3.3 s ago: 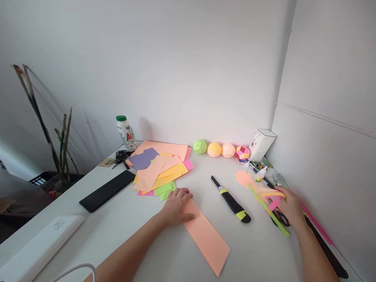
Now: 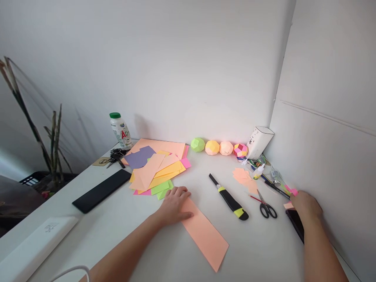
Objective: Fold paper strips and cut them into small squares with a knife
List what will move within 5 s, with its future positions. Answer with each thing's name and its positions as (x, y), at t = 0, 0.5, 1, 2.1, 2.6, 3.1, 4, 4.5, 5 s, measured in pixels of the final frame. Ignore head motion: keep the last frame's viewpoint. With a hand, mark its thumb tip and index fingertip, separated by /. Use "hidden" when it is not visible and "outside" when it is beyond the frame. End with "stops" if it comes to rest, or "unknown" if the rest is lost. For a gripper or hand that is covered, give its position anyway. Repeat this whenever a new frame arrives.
bunch of colorful paper scraps: (291, 194) (287, 192) (282, 190) (281, 186) (278, 186) (227, 206) (193, 215) (189, 216) (192, 211)
left hand: (191, 213)/(191, 196) (191, 214)/(192, 195) (191, 214)/(191, 196) (192, 214)/(192, 195) (192, 214)/(191, 196) (198, 206)/(210, 203) (200, 198)/(195, 216) (197, 200)/(191, 210) (197, 200)/(199, 195)

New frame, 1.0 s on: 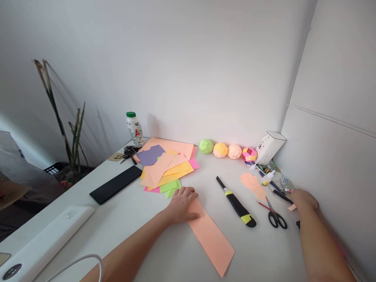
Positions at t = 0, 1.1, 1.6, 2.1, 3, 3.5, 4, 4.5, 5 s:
bunch of colorful paper scraps: (293, 199) (291, 195) (288, 194) (235, 211) (200, 216) (197, 217) (200, 213) (196, 208) (191, 204)
peach paper strip: (210, 235) (212, 234) (210, 233) (219, 237) stops
left hand: (198, 216)/(198, 197) (198, 215)/(199, 197) (198, 215)/(198, 197) (207, 208)/(219, 206) (209, 200)/(203, 218) (205, 203)/(199, 212) (205, 202)/(207, 197) (203, 195)/(202, 199) (197, 194)/(202, 191)
right hand: (285, 191)/(289, 193) (281, 187)/(287, 190) (291, 196)/(291, 195) (239, 198)/(239, 196) (217, 228)/(209, 199) (303, 206)/(301, 207) unknown

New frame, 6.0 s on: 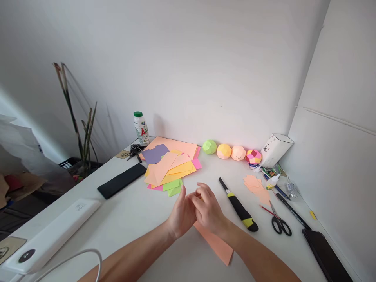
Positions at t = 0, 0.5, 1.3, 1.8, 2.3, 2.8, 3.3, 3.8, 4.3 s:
black and yellow utility knife: (239, 207) (239, 207) (239, 207) (241, 206) (281, 218) (282, 221) stops
bunch of colorful paper scraps: (214, 199) (231, 187) (337, 247) stops
peach paper strip: (215, 241) (215, 241) (210, 236) (209, 232) (209, 225) (200, 227) (208, 211) (209, 215) (216, 212)
left hand: (188, 183)/(208, 192) (201, 194)/(207, 195) (201, 219)/(201, 203) (202, 217)/(202, 200) (201, 214)/(203, 203) (189, 189)/(190, 194) (193, 187)/(187, 205) (205, 197)/(208, 203) (206, 198)/(209, 209)
right hand: (196, 201)/(189, 205) (230, 179)/(226, 182) (291, 201)/(289, 201) (239, 203)/(233, 194) (262, 210)/(257, 203) (209, 254)/(204, 234) (222, 227)/(212, 219) (222, 232)/(214, 222) (222, 227)/(218, 223)

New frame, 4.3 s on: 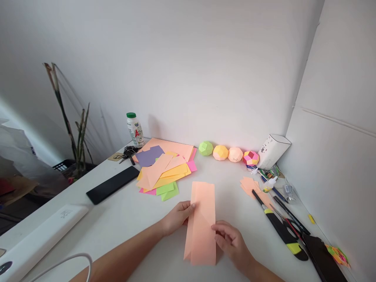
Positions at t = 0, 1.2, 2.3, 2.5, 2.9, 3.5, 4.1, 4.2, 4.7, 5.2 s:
black-handled scissors: (291, 227) (291, 227) (291, 227) (291, 227) (291, 227) (291, 227) (291, 227) (291, 227) (284, 217) (282, 220)
peach paper strip: (204, 222) (222, 225) (214, 221) (204, 203) (211, 211) (198, 240) (198, 237) (199, 233) (199, 224) (198, 225)
peach paper strip: (189, 231) (188, 201) (164, 186) stops
left hand: (198, 203)/(202, 215) (187, 189)/(185, 201) (207, 217)/(203, 234) (201, 208)/(199, 224) (201, 216)/(201, 217) (207, 219)/(207, 230) (206, 214)/(204, 225) (204, 211)/(202, 224) (200, 205)/(203, 216) (200, 205)/(203, 217)
right hand: (215, 235)/(211, 230) (223, 219)/(218, 223) (221, 221)/(215, 210) (216, 231)/(209, 216) (224, 215)/(221, 224) (213, 226)/(216, 230) (230, 211)/(230, 218) (251, 209)/(250, 213) (286, 221)/(282, 222) (283, 221)/(283, 223)

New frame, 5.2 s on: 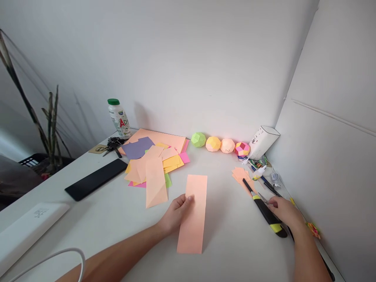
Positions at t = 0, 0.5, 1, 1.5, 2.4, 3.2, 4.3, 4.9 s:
black-handled scissors: (269, 204) (270, 204) (273, 197) (216, 198) (211, 194) (212, 194) (213, 223) (207, 226)
left hand: (194, 195)/(197, 205) (194, 195)/(195, 206) (193, 194)/(195, 205) (194, 199)/(198, 208) (194, 196)/(199, 202) (195, 198)/(196, 207) (197, 197)/(205, 206) (195, 190)/(194, 201)
right hand: (269, 205)/(269, 206) (269, 205)/(271, 209) (272, 198)/(271, 198) (214, 193)/(213, 189) (205, 197)/(204, 193) (206, 196)/(205, 191) (200, 207)/(202, 212) (196, 224)/(191, 221)

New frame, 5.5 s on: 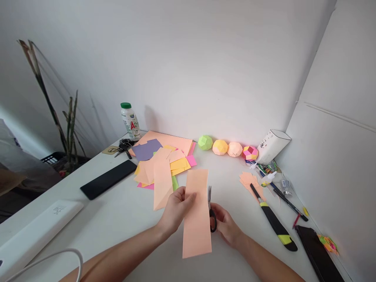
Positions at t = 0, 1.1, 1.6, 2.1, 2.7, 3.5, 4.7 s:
black-handled scissors: (211, 211) (210, 215) (211, 215) (211, 214) (212, 214) (210, 209) (206, 195)

